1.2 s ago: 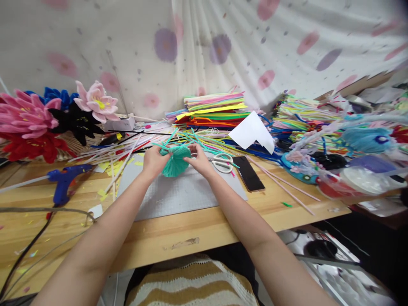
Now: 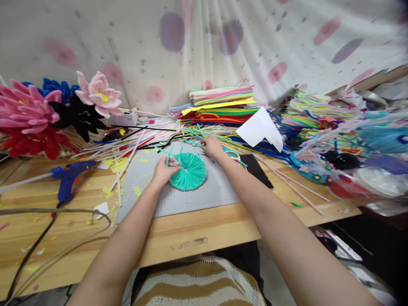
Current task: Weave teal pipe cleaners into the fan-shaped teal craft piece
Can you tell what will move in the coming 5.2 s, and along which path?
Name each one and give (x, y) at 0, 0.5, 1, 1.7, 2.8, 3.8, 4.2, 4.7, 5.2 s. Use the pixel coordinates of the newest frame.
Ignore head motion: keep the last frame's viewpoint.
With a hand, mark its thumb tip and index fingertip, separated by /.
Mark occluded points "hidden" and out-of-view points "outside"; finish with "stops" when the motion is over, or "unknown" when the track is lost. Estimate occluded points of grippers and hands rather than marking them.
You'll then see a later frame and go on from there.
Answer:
teal pipe cleaner: (212, 141) (223, 130) (211, 163) (208, 158) (206, 170) (215, 164) (206, 170) stops
left hand: (181, 168)/(174, 162) (179, 161)/(174, 160) (175, 160)/(173, 160) (184, 167)/(178, 165) (178, 164)/(177, 162) (176, 164)/(173, 163) (175, 159)/(172, 157) (176, 165)/(172, 163) (173, 164)/(173, 164)
right hand: (204, 145)/(200, 143) (200, 130)/(197, 131) (193, 165)/(193, 166) (183, 164)/(188, 166) (182, 163)/(179, 161) (182, 169)/(181, 159) (174, 164)/(174, 164) stops

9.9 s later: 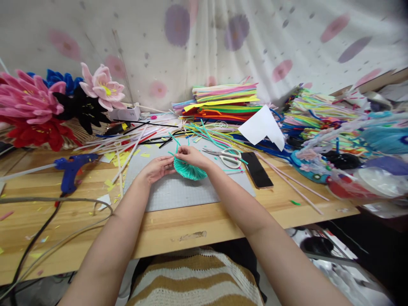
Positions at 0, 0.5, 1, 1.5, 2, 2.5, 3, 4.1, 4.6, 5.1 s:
teal pipe cleaner: (208, 168) (209, 168) (209, 168) (209, 171) (206, 176) (205, 177) (202, 179) (200, 187) stops
right hand: (175, 155)/(178, 157) (175, 160)/(177, 158) (177, 161)/(178, 158) (178, 162)/(179, 159) (178, 161)/(179, 157) (179, 161)/(180, 157) (178, 161)/(179, 157) (178, 161)/(180, 156) (178, 161)/(179, 156) (178, 164)/(180, 159)

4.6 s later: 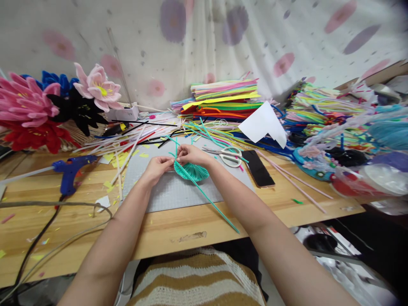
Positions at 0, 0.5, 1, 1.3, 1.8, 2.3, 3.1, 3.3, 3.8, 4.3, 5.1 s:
round woven teal craft piece: (191, 167) (190, 167) (189, 167) (188, 165) (188, 164) (187, 162) (187, 160) (185, 160) (186, 163) (187, 163) (189, 165)
teal pipe cleaner: (200, 189) (199, 190) (205, 172) (206, 161) (206, 162) (205, 161) (202, 161) (178, 187) (179, 188) (153, 165) (153, 168)
left hand: (178, 160)/(178, 162) (177, 161)/(175, 162) (177, 157)/(174, 161) (175, 155)/(171, 160) (177, 157)/(175, 158) (177, 156)/(175, 156) (176, 155)/(175, 154) (172, 154)/(172, 152) (174, 154)/(173, 153) (174, 154)/(174, 153) (176, 159)/(176, 153)
right hand: (177, 161)/(178, 155) (177, 165)/(179, 159) (182, 161)/(183, 162) (190, 157)/(189, 159) (188, 157)/(187, 158) (187, 156)/(186, 157) (186, 155)/(189, 154) (198, 149)/(194, 149) (183, 158)/(180, 158) (183, 157)/(182, 156) (183, 159)/(184, 159)

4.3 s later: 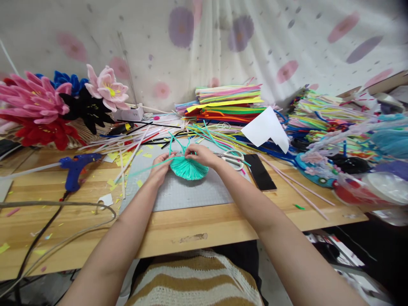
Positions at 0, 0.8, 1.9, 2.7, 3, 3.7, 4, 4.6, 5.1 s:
teal pipe cleaner: (156, 165) (156, 167) (153, 162) (149, 157) (149, 159) (161, 156) (162, 154) (165, 149) (170, 144)
right hand: (186, 158)/(185, 157) (186, 160)/(187, 160) (187, 157)/(188, 158) (179, 157)/(178, 157) (179, 158)/(178, 157) (178, 159)/(179, 158) (178, 156)/(179, 156) (175, 156)/(174, 156) (177, 149)/(173, 146)

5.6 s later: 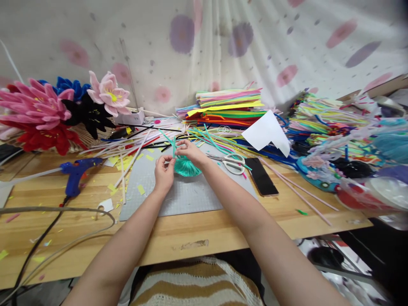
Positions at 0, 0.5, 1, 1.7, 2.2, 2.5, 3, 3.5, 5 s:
teal pipe cleaner: (174, 146) (176, 134) (185, 141) (189, 143) (192, 155) (187, 149) (160, 152) (158, 154) (168, 144)
right hand: (175, 154)/(178, 146) (173, 155)/(178, 148) (178, 159)/(185, 156) (178, 160)/(178, 159) (180, 160)/(179, 161) (181, 161)/(180, 161) (179, 160)/(180, 160) (182, 160)/(183, 161) (178, 153)/(181, 155)

